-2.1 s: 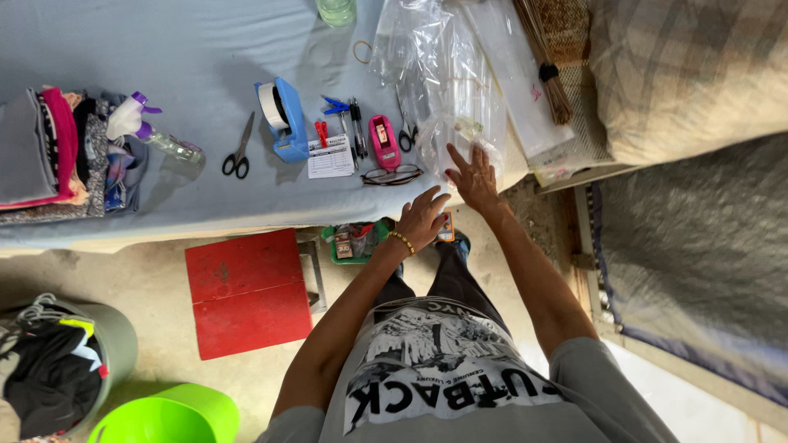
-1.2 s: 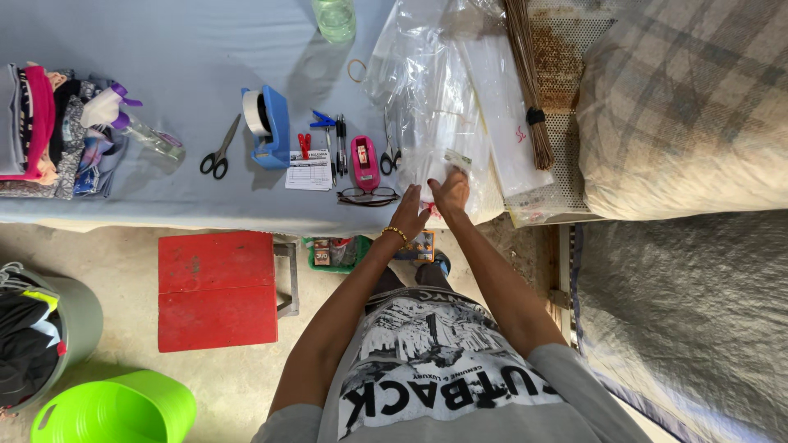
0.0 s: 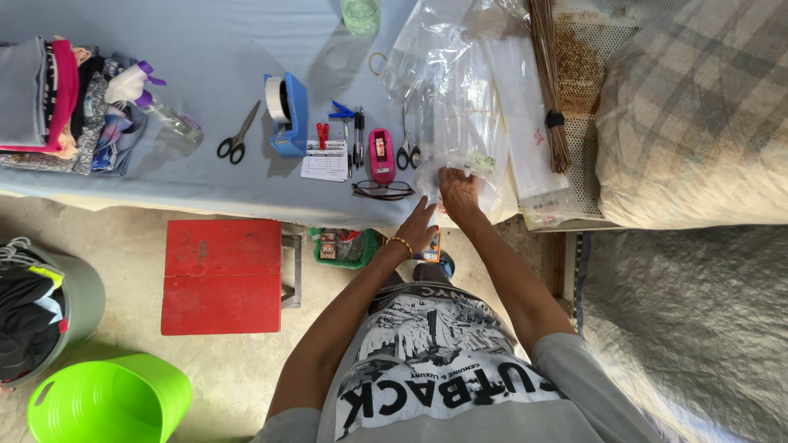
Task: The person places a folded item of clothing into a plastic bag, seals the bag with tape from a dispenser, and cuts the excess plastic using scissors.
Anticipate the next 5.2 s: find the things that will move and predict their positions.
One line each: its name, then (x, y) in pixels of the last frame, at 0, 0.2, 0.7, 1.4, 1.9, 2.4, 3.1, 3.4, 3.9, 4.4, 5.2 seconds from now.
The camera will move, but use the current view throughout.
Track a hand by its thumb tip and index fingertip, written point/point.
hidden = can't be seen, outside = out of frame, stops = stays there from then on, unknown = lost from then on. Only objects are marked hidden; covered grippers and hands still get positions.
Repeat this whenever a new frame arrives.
clear plastic bag: hidden hidden (441, 172) (439, 175) (438, 181) (438, 185) (438, 191) stops
left hand: (435, 229)/(433, 204) (436, 226)/(435, 203) (432, 191)/(435, 196) (436, 194)/(426, 192) (434, 189)/(426, 188) (432, 193)/(429, 189) (445, 199)/(436, 192) (433, 196)/(431, 192) (425, 185)/(428, 187) (419, 189)/(412, 188) (423, 193)/(420, 199)
right hand: (450, 195)/(446, 176) (452, 174)/(458, 171) (445, 203)/(444, 186) (453, 198)/(453, 189) (454, 205)/(455, 194) (458, 199)/(461, 198) (445, 207)/(451, 205) (465, 197)/(464, 196) (472, 191)/(465, 188) (459, 206)/(470, 187) (441, 207)/(443, 207)

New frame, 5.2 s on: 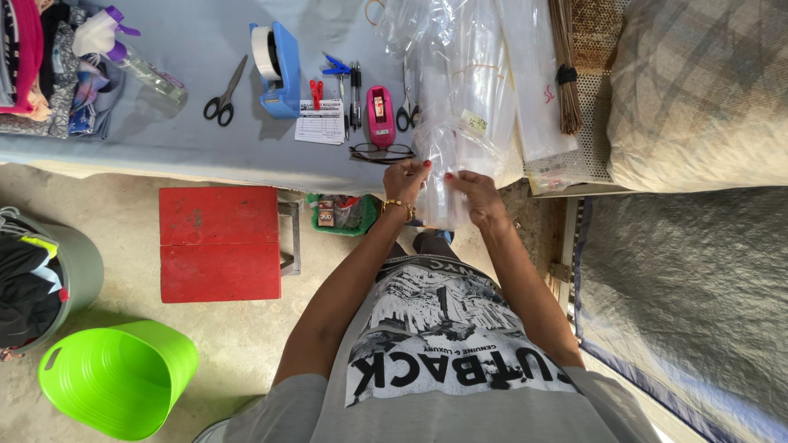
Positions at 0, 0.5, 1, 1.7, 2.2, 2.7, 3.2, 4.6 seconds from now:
clear plastic bag: (445, 166) (443, 166) (445, 163) (450, 160) (448, 159) (443, 153) (444, 150) (399, 121)
left hand: (428, 163)/(425, 170) (433, 172)/(430, 172) (436, 155)/(417, 158) (426, 144)/(429, 156) (438, 154)/(434, 160) (414, 140)/(419, 148) (429, 149)/(431, 155) (342, 119)/(349, 117)
right hand: (448, 178)/(449, 178) (444, 175)/(437, 165) (453, 181)/(454, 165) (461, 182)/(475, 160) (442, 176)/(448, 171) (452, 158)/(469, 137) (451, 148)/(448, 143) (451, 122)/(460, 96)

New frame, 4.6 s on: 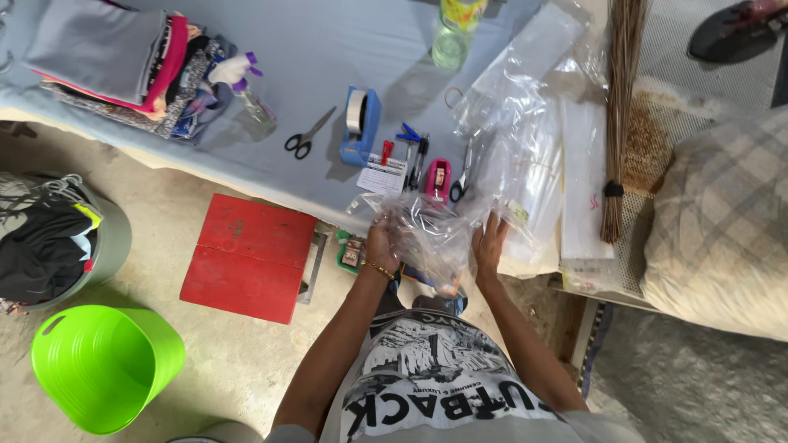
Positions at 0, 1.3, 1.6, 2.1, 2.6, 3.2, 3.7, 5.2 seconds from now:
clear plastic bag: (437, 221) (434, 254) (378, 288) (295, 307) (232, 314) (192, 320) (101, 269) outside
left hand: (386, 211)/(393, 211) (397, 237)/(408, 245) (281, 282)/(319, 268) (231, 351)/(206, 309) (141, 365)/(150, 346) (73, 369)/(98, 349) outside outside
right hand: (481, 227)/(493, 208) (470, 355)/(482, 266) (426, 290)/(416, 298) (306, 274)/(303, 289) (207, 287)/(194, 273) (163, 270)/(156, 275) (63, 240)/(49, 225) outside

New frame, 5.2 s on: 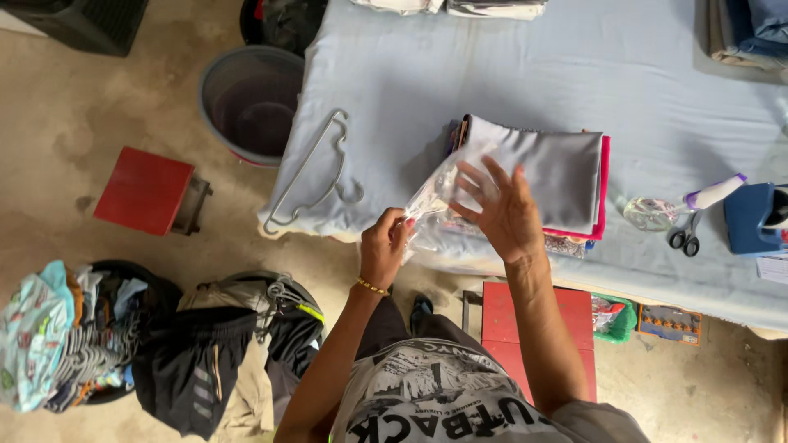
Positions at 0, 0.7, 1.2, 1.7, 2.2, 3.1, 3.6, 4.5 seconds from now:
clear plastic bag: (446, 212) (472, 3) (432, 80) (425, 97) (431, 106) (409, 42) (376, 52) (376, 52)
stack of folded clothes with gray top: (532, 182) (532, 182) (532, 182) (532, 182) (532, 182) (532, 182) (487, 203) (481, 192)
left hand: (406, 217)/(405, 214) (415, 80)/(415, 67) (443, 132)/(438, 134) (446, 146)/(443, 142) (466, 137)/(463, 117) (355, 52)/(343, 47) (443, 185)/(422, 163) (424, 191)/(406, 201)
right hand: (520, 170)/(483, 158) (511, 95)/(494, 91) (485, 149)/(492, 136) (489, 138)/(485, 136) (492, 141)/(493, 155) (498, 145)/(506, 132) (489, 154)/(501, 134) (502, 147)/(518, 148)

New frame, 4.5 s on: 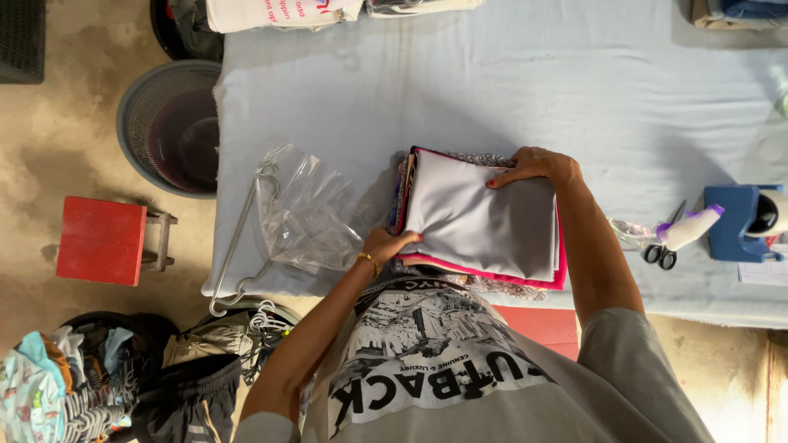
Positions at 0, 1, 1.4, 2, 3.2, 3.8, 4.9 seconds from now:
clear plastic bag: (314, 214) (314, 214) (314, 214) (314, 214) (471, 88) (490, 84) (484, 68)
stack of folded clothes with gray top: (480, 219) (482, 200) (476, 202) (443, 178) (452, 207) stops
left hand: (419, 239)/(402, 248) (447, 245)/(440, 252) (436, 233)/(428, 238) (390, 161)/(378, 143) (392, 12)/outside (387, 137)/(392, 124) (407, 129)/(399, 123)
right hand: (494, 182)/(512, 170) (522, 190)/(544, 187) (512, 192)/(533, 196) (468, 215)/(471, 233) (602, 99)/(590, 43) (523, 184)/(536, 168) (511, 161)/(525, 161)

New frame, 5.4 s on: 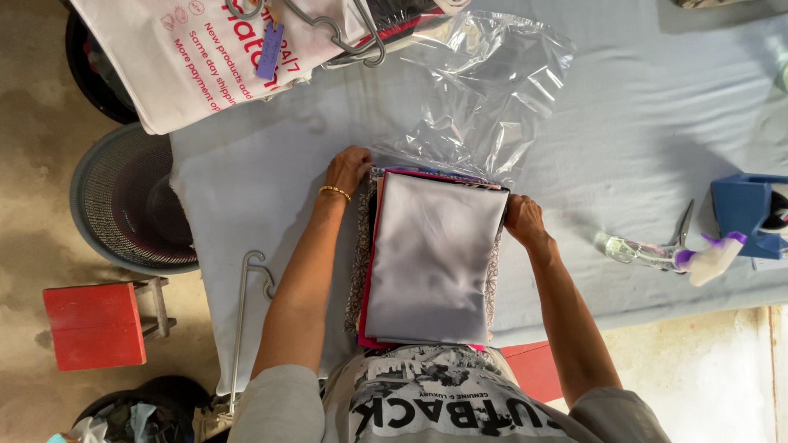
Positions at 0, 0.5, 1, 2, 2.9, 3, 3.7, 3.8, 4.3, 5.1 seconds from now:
clear plastic bag: (474, 98) (457, 108) (470, 115) (473, 149) (437, 158) (438, 159) (449, 235) (451, 245) (445, 251) (445, 267)
left hand: (368, 164)/(364, 161) (359, 196)/(359, 180) (493, 234)/(506, 197) (413, 150)/(397, 125) (361, 207)/(364, 194) (357, 211)/(362, 197) (370, 260)/(361, 231) (376, 252)/(365, 222) (358, 280)/(366, 256) (360, 266)/(365, 252)
right hand: (504, 206)/(508, 213) (511, 203)/(505, 199) (514, 187)/(513, 175) (473, 210)/(477, 202) (509, 221)/(510, 214) (506, 242)/(504, 226) (497, 293)/(506, 267) (501, 283)/(507, 255) (491, 293)/(495, 276) (495, 301)/(491, 288)

